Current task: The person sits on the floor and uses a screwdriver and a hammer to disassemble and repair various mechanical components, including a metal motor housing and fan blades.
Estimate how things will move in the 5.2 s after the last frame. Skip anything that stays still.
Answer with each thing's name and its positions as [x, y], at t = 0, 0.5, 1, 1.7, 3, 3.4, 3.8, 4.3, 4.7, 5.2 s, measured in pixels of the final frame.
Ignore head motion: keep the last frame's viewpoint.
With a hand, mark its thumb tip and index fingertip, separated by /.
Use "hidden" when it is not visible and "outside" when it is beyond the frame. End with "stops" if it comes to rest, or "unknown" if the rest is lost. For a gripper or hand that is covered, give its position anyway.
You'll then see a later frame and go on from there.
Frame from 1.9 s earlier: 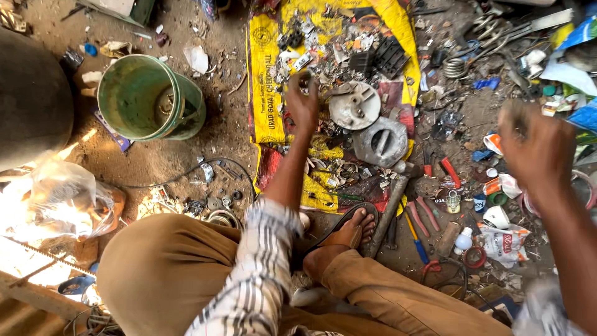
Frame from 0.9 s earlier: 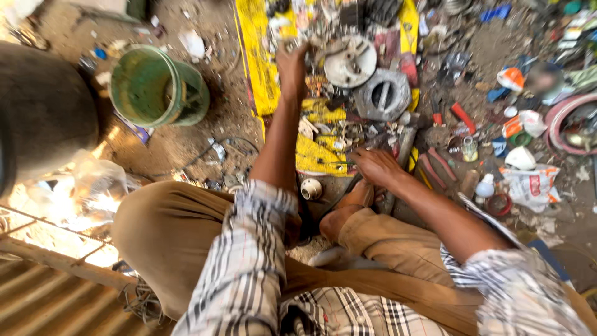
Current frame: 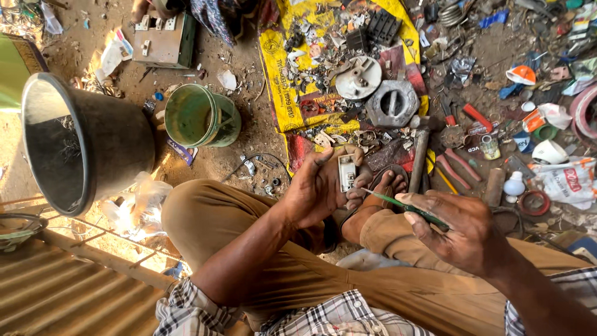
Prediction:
green screwdriver: [407, 207] [401, 208] [399, 208] [394, 209] [384, 211] [384, 209] [387, 210] [392, 210] stops
small white electrical switch: [347, 174] [353, 184] [354, 189] [365, 187] [364, 195] [362, 202] [363, 205] [364, 206] stops
left hand: [331, 149]/[357, 164] [338, 164]/[363, 174] [349, 179]/[370, 177] [364, 191]/[376, 177] [363, 205]/[368, 193] [356, 192]/[380, 188] [358, 193]/[380, 188] [362, 192]/[381, 189] [367, 194]/[384, 186] [365, 197]/[381, 185]
right hand: [410, 219]/[406, 200] [408, 219]/[403, 201] [406, 221]/[399, 203] [391, 217]/[387, 207] [392, 225]/[392, 215] [398, 226]/[398, 212] [400, 225]/[402, 214] [403, 226]/[404, 216] [406, 227]/[406, 216] [408, 228]/[408, 216]

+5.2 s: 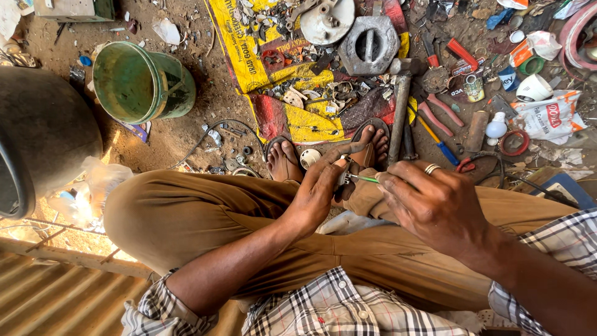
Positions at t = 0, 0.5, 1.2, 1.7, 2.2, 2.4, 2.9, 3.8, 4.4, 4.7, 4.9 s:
green screwdriver: [371, 180] [375, 181] [380, 180] [383, 177] [372, 193] [375, 194] [387, 194] [393, 176] [392, 168] stops
small white electrical switch: [343, 175] [344, 175] [344, 176] [344, 176] [353, 184] [356, 186] [359, 185] [331, 168] stops
left hand: [340, 165]/[357, 148] [341, 164]/[362, 148] [343, 164]/[362, 147] [342, 162]/[360, 146] [351, 167]/[376, 152] [353, 167]/[376, 151] [356, 173]/[374, 152] [321, 157]/[344, 145] [323, 160]/[346, 140] stops
right hand: [389, 194]/[388, 182] [389, 194]/[388, 181] [394, 198]/[384, 179] [395, 195]/[384, 173] [371, 197]/[366, 178] [371, 198]/[370, 179] [372, 196]/[376, 179] [413, 181]/[415, 168] [414, 175]/[422, 158] [413, 176]/[420, 158] [409, 178]/[416, 160]

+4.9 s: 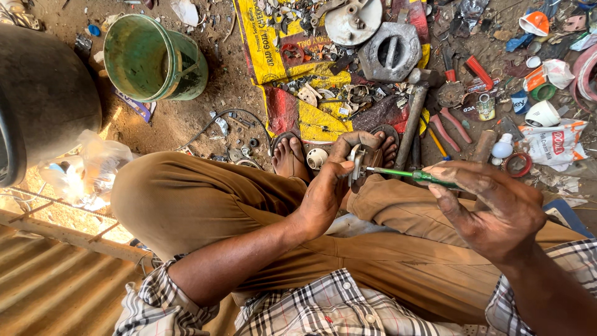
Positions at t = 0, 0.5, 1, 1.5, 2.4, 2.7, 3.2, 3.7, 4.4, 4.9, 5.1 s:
green screwdriver: [418, 175] [417, 175] [412, 182] [407, 182] [402, 179] [400, 178] [402, 180] [398, 179] [393, 182] stops
left hand: [350, 161]/[377, 139] [351, 167]/[377, 141] [363, 172]/[376, 142] [362, 180]/[378, 142] [362, 184]/[379, 149] [365, 187]/[377, 147] [366, 187]/[378, 144] [363, 180]/[379, 147] [356, 172]/[377, 147] [362, 178]/[378, 149] [362, 178]/[376, 149]
right hand: [438, 186]/[448, 169] [438, 184]/[443, 171] [419, 189]/[417, 169] [417, 193]/[415, 174] [418, 187]/[416, 174] [414, 188]/[413, 173] [410, 188]/[412, 174] [419, 191]/[413, 172] [423, 199]/[408, 178] [410, 198]/[407, 180] [415, 195]/[408, 180]

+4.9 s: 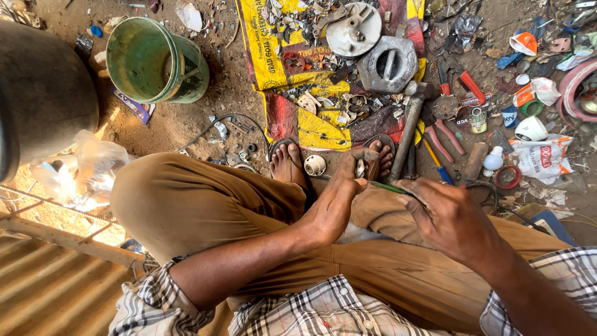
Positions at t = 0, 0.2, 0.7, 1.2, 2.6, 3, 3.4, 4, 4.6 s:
green screwdriver: [394, 189] [390, 188] [388, 187] [393, 187] [395, 184] [411, 190] [403, 201] [413, 178] [404, 175]
small white electrical switch: [360, 168] [361, 169] [359, 168] [361, 168] [359, 179] [364, 183] [367, 190] [364, 186] [373, 195]
left hand: [360, 182]/[375, 155] [360, 183]/[374, 155] [359, 175]/[377, 153] [357, 175]/[376, 154] [353, 171]/[374, 163] [357, 172]/[381, 165] [367, 181]/[388, 160] [386, 193]/[390, 180] [376, 204]/[389, 187]
right hand: [405, 203]/[403, 185] [410, 200]/[404, 186] [409, 202]/[407, 189] [409, 201]/[408, 183] [415, 197]/[406, 177] [397, 194]/[400, 174] [384, 200]/[386, 188] [400, 193]/[397, 186] [399, 192]/[383, 186]

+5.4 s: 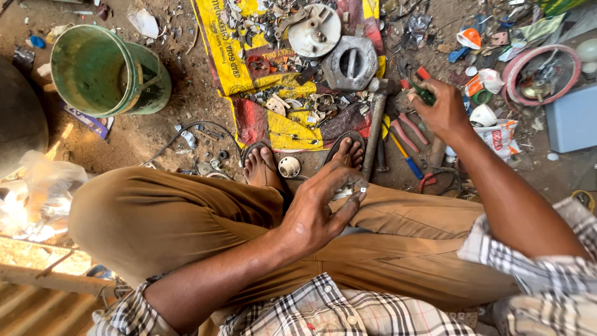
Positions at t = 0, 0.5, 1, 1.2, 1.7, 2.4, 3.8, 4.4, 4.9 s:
green screwdriver: [423, 92] [419, 86] [417, 63] [354, 67] [334, 76] [335, 88] [336, 81] [366, 32] [374, 33]
small white electrical switch: [346, 191] [331, 184] [326, 167] [311, 103] [314, 81] hidden hidden hidden hidden
left hand: [357, 197]/[360, 179] [345, 194]/[345, 179] [344, 167]/[343, 155] [326, 102]/[326, 103] [320, 80]/[324, 84] [233, 9]/[230, 6] outside/[250, 4] [348, 39]/[352, 41] [275, 39]/[268, 32]
right hand: [409, 99]/[412, 97] [416, 95]/[421, 89] [401, 66]/[407, 66] [340, 72]/[339, 71] [324, 80]/[322, 72] [330, 92]/[328, 89] [325, 82]/[327, 80] [350, 36]/[350, 27] [357, 39]/[363, 39]

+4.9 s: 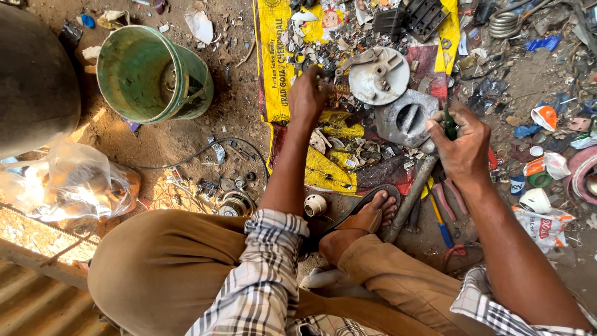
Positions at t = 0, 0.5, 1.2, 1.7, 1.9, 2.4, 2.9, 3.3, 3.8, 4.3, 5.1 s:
green screwdriver: [449, 121] outside outside outside outside outside outside outside outside outside outside
small black electrical component: hidden hidden outside outside outside [553, 328] outside outside outside outside outside
left hand: [334, 89]/[328, 79] [342, 56]/[343, 54] outside outside outside outside/[557, 309] outside outside outside outside outside
right hand: [429, 123]/[434, 123] [572, 237]/[574, 226] outside outside outside outside outside outside outside outside outside

